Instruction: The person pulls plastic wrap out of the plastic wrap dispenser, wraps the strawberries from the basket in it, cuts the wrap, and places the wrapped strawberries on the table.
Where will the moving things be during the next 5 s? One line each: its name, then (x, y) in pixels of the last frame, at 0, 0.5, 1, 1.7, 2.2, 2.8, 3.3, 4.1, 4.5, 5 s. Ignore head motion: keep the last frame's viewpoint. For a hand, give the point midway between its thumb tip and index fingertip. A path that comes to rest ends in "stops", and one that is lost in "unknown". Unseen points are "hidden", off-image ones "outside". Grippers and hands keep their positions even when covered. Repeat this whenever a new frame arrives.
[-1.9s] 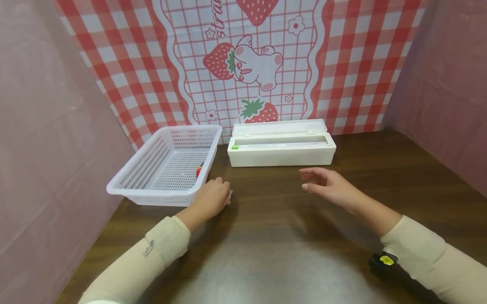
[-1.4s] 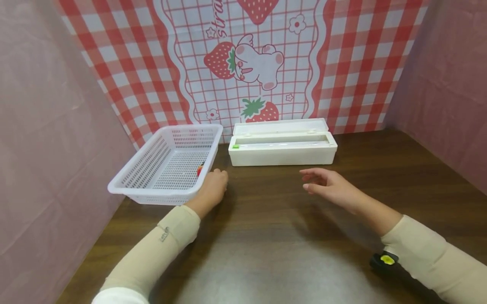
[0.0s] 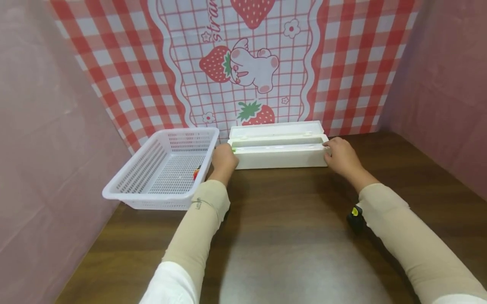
clear plastic wrap sheet: hidden hidden (278, 147) (281, 145) (282, 145) (279, 143) (280, 141) (280, 135) (281, 134) (282, 132)
left hand: (236, 157) (236, 155) (241, 143) (258, 145) (257, 147) (250, 141) (251, 137) (250, 128) (250, 125) (250, 119)
right hand: (327, 150) (320, 142) (319, 144) (315, 140) (316, 139) (316, 138) (317, 133) (319, 128) (321, 122) (322, 118)

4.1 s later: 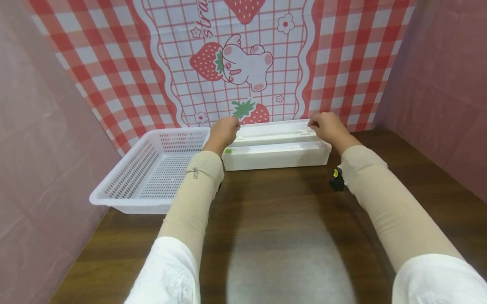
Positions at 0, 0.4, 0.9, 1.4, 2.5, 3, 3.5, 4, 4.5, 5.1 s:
clear plastic wrap sheet: (275, 135) (275, 133) (276, 131) (277, 127) (276, 121) (278, 117) (278, 116) (278, 112) (279, 109) (279, 106)
left hand: (244, 128) (244, 124) (244, 119) (244, 114) (241, 103) (241, 97) (241, 91) (241, 85) (240, 78) (240, 69)
right hand: (314, 127) (316, 121) (318, 117) (319, 110) (319, 93) (324, 88) (325, 82) (326, 77) (329, 71) (333, 61)

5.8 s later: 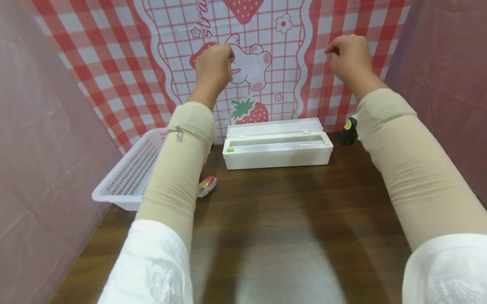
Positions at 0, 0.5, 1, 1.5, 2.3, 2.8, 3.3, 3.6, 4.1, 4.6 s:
clear plastic wrap sheet: (278, 99) (278, 96) (280, 96) (285, 109) (290, 161) (286, 193) (284, 195) stops
left hand: (237, 58) (236, 52) (237, 51) (242, 76) (255, 179) (251, 231) (250, 246) (250, 246) (247, 218) (209, 164)
right hand: (334, 51) (335, 45) (340, 47) (353, 72) (366, 160) (347, 219) (340, 233) (343, 236) (341, 222) (333, 220)

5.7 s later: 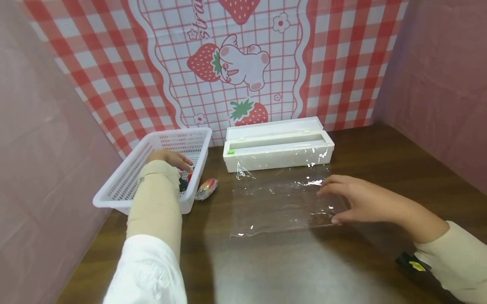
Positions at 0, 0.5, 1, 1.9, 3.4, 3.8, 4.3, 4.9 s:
red and yellow strawberry with green leaves: (189, 176) hidden hidden (181, 154) (253, 182) (283, 202) (290, 213) (289, 214)

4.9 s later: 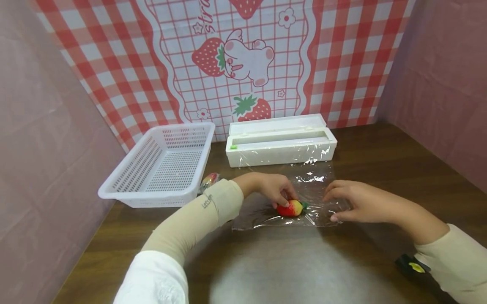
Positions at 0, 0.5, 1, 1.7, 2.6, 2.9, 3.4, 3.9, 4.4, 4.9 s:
left hand: (296, 203) (273, 205) (243, 233) (243, 228) (242, 213) (242, 211) (243, 211) (242, 212) (237, 213) (282, 210)
right hand: (331, 211) (340, 216) (347, 222) (347, 218) (344, 218) (343, 213) (338, 209) (339, 209) (343, 210) (304, 209)

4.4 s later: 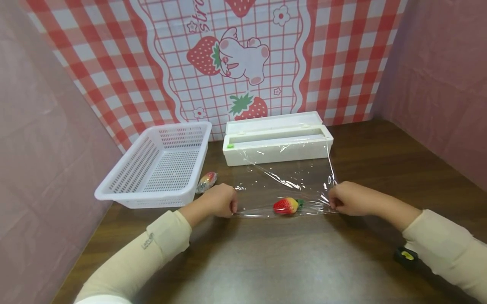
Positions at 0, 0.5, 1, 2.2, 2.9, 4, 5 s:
red and yellow strawberry with green leaves: (286, 206) (287, 206) (288, 205) (286, 193) (285, 189) (284, 173) (282, 173)
clear plastic wrap sheet: (283, 181) (282, 177) (283, 175) (284, 169) (283, 166) (282, 163) (273, 168)
left hand: (235, 211) (279, 208) (286, 205) (285, 186) (286, 189) (279, 168) (240, 144)
right hand: (339, 207) (302, 206) (296, 205) (296, 187) (297, 189) (293, 165) (280, 155)

